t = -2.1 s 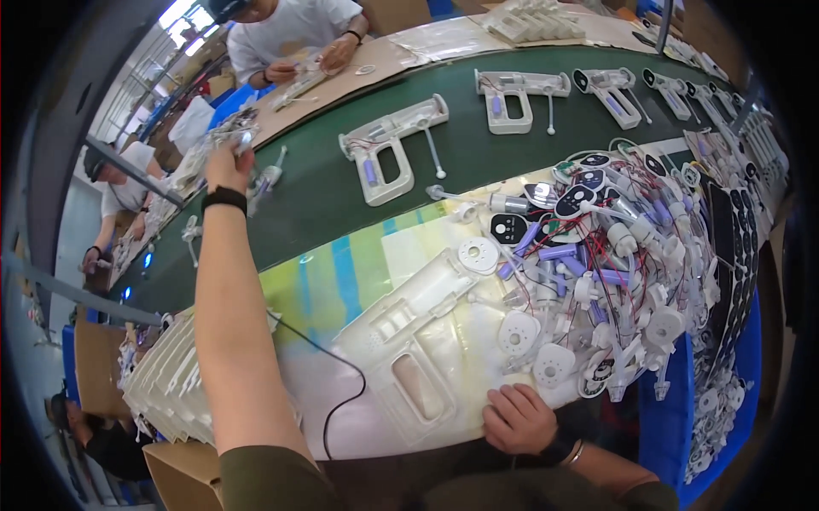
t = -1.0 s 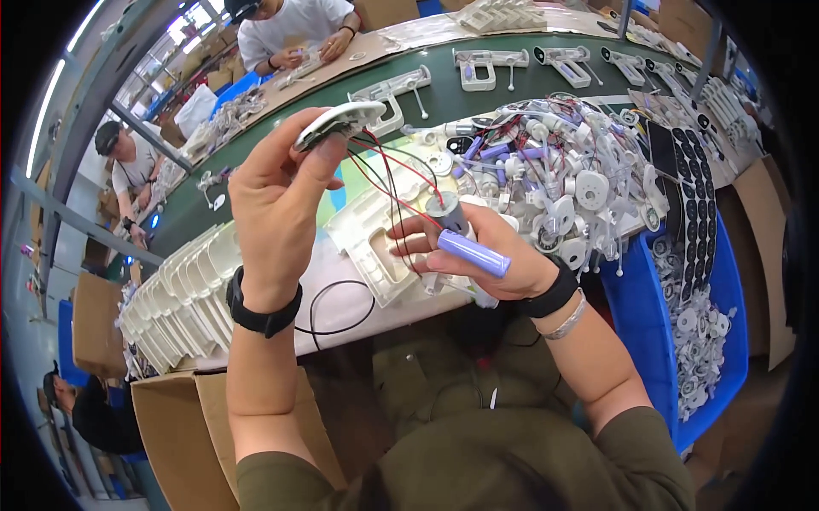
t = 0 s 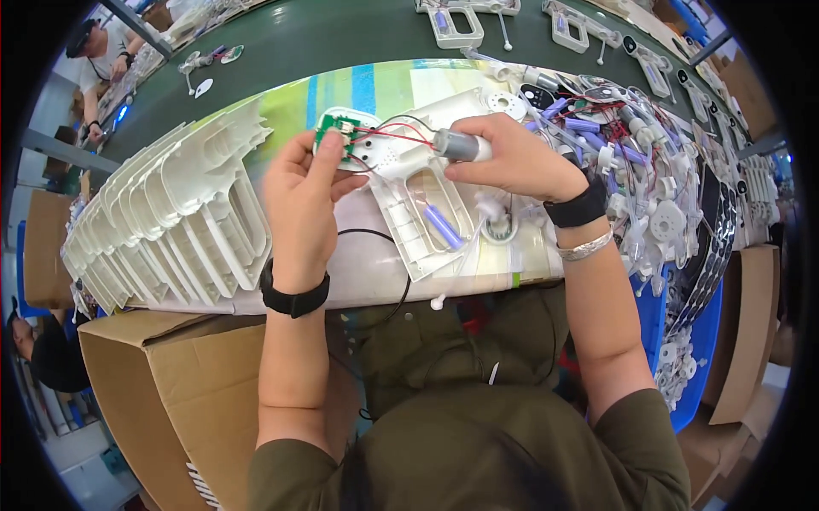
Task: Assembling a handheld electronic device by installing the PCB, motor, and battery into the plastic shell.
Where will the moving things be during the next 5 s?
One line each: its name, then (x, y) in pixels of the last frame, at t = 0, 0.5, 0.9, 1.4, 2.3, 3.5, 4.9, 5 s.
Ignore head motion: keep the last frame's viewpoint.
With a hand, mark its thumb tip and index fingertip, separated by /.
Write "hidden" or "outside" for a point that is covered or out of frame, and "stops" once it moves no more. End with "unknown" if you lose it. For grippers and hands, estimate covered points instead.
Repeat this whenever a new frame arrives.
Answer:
white plastic gun-shaped shell: (412, 179) (393, 197) (375, 195) (378, 200) (382, 210) (384, 172) (379, 198) (377, 198)
wired PCB, motor and purple battery assembly: (442, 147) (398, 171) (382, 176) (381, 180) (375, 188) (394, 150) (353, 162) (352, 162)
left hand: (329, 134)/(338, 133) (335, 171)/(319, 172) (325, 186)/(310, 163) (328, 185)/(312, 157) (322, 207)/(304, 178) (367, 207)/(365, 177) (354, 213)/(348, 196) (354, 214)/(349, 200)
right hand: (448, 182)/(449, 162) (409, 185)/(426, 168) (394, 191)/(414, 173) (392, 192)/(412, 174) (405, 192)/(413, 183) (408, 175)/(422, 151) (376, 164)/(376, 165) (376, 165)/(376, 165)

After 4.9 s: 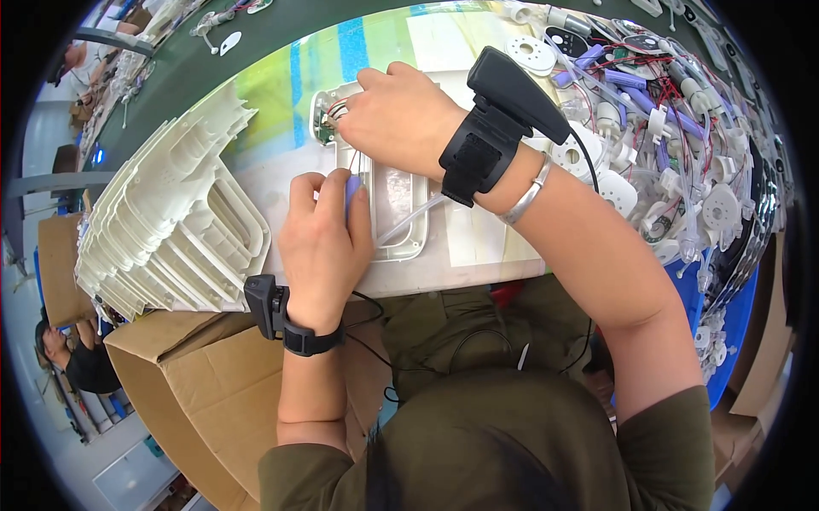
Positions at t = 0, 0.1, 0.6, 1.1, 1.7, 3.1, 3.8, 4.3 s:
white plastic gun-shaped shell: (384, 172) (383, 173) (388, 173) (402, 177) (402, 177) (402, 177) (402, 177) (395, 196)
wired PCB, motor and purple battery assembly: (348, 134) (347, 135) (344, 124) (412, 140) (469, 148) (430, 119) (481, 106) (404, 162)
left hand: (355, 195)/(346, 175) (356, 195)/(349, 180) (364, 192)/(368, 158) (429, 192)/(432, 166) (499, 142)/(491, 132) (395, 98)/(407, 93) (481, 99)/(483, 89) (406, 188)/(367, 128)
right hand: (376, 133)/(377, 134) (377, 134)/(378, 134) (378, 138)/(376, 136) (528, 182)/(523, 156) (514, 193)/(530, 175) (542, 90)/(544, 78) (510, 99)/(521, 63) (501, 106)/(522, 110)

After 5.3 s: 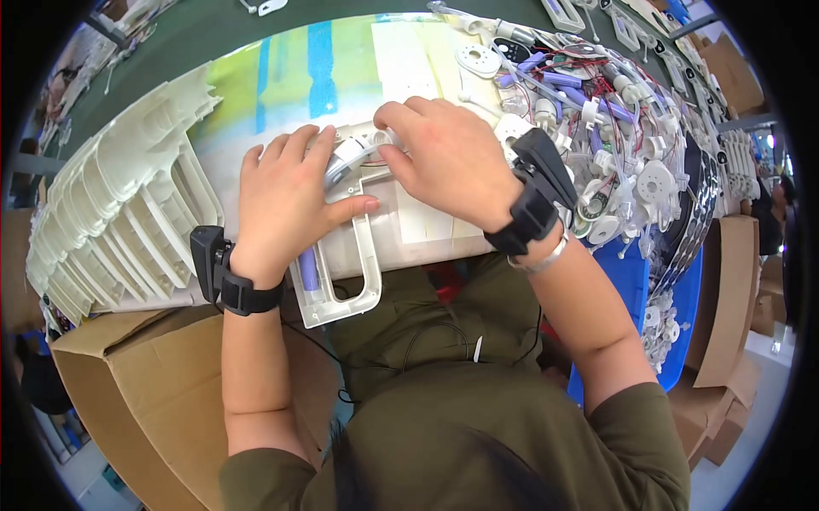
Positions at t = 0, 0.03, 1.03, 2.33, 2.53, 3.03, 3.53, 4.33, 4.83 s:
white plastic gun-shaped shell: (348, 192) (347, 190) (363, 201) (332, 189) (334, 191) (337, 191) (352, 196) (452, 11) outside
wired PCB, motor and purple battery assembly: (348, 156) (347, 156) (400, 147) (333, 132) (331, 132) (334, 158) (362, 156) outside outside
left hand: (363, 201)/(331, 133) (361, 197)/(329, 132) (385, 153)/(398, 147) (298, 169)/(306, 152) (299, 167)/(305, 155) (313, 184)/(309, 169) (357, 176)/(362, 121) (387, 24)/outside outside
right hand: (395, 143)/(410, 119) (396, 144)/(405, 121) (430, 178)/(417, 162) (364, 130)/(364, 114) (362, 131)/(362, 114) (364, 148)/(364, 130) (401, 183)/(390, 175) (442, 223)/(446, 200) (438, 264)/(424, 236)

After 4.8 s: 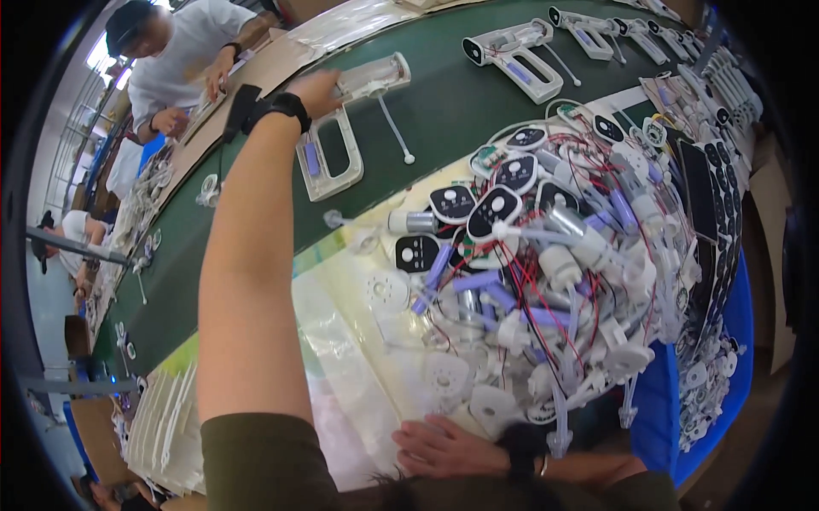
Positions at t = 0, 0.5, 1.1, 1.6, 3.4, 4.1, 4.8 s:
white plastic gun-shaped shell: (339, 112) (434, 81) stops
wired PCB, motor and purple battery assembly: (343, 92) (428, 70) stops
white plastic gun-shaped shell: (221, 411) (221, 411) (277, 399) (326, 395) (324, 389) (330, 433) (330, 433)
wired PCB, motor and purple battery assembly: (211, 189) (211, 189) (211, 189) (282, 153) outside (331, 501) outside
left hand: (336, 101)/(333, 81) (189, 299)/(164, 276) (258, 401)/(254, 358) (282, 147)/(287, 125) unknown
right hand: (425, 461)/(403, 450) (423, 462)/(412, 449) (416, 453)/(407, 440) (419, 461)/(408, 451) (371, 372)/(371, 370) (347, 490)/(326, 457) outside

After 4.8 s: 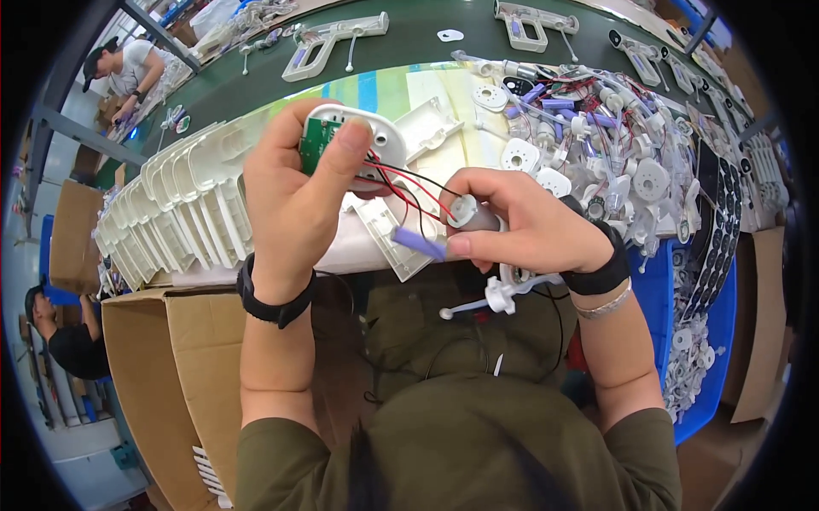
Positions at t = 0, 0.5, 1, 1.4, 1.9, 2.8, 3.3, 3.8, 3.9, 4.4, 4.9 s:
white plastic gun-shaped shell: (403, 179) (403, 179) (403, 179) (403, 179) (403, 179) (403, 179) (403, 179) (403, 179) (403, 179) (378, 191) (366, 193)
wired PCB, motor and purple battery assembly: (448, 211) (471, 170) (454, 201) (456, 197) (480, 185) (469, 178) (497, 159) (459, 131) (430, 124) (372, 162) (356, 163)
left hand: (358, 128)/(350, 115) (379, 72)/(341, 58) (353, 106)/(340, 96) (335, 122)/(337, 109) (329, 109)/(349, 96) (349, 149)/(324, 111) (315, 87)/(340, 67) (309, 119)/(309, 101) (334, 122)/(332, 115) (334, 182)/(320, 166) (316, 178)/(296, 162)
right hand: (451, 256)/(445, 230) (456, 215)/(461, 175) (438, 220)/(444, 191) (464, 237)/(453, 199) (458, 203)/(463, 164) (419, 212)/(424, 166) (435, 203)/(449, 185) (452, 186)/(471, 149) (434, 161)/(447, 135) (388, 173)/(400, 157) (385, 175)/(381, 166)

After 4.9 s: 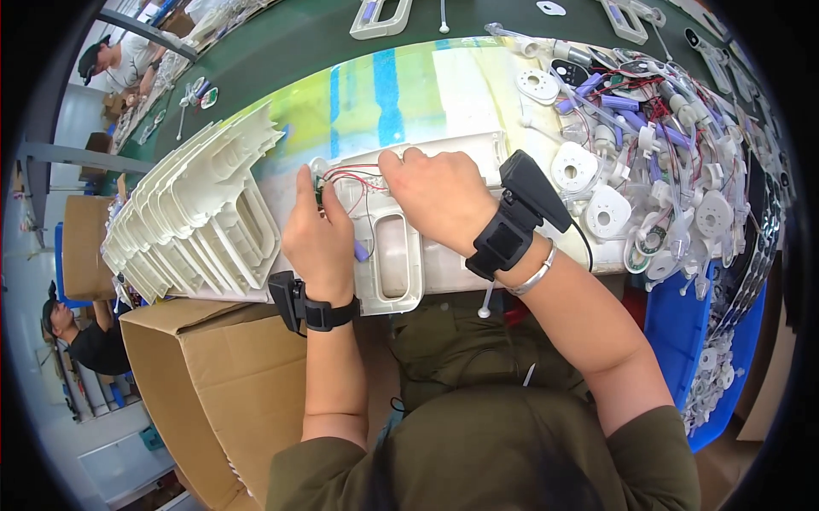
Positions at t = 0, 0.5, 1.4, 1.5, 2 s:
white plastic gun-shaped shell: (388, 211) (390, 213) (434, 220) (429, 221) (382, 242)
wired PCB, motor and purple battery assembly: (374, 179) (373, 183) (360, 177) (359, 179) (343, 208)
left hand: (328, 188)/(302, 171) (331, 208)/(314, 185) (344, 225)/(322, 215) (339, 221)/(322, 213) (339, 247)/(329, 213)
right hand: (410, 182)/(405, 171) (408, 186)/(406, 174) (399, 182)/(395, 163) (401, 179)/(395, 159) (370, 197)/(366, 196)

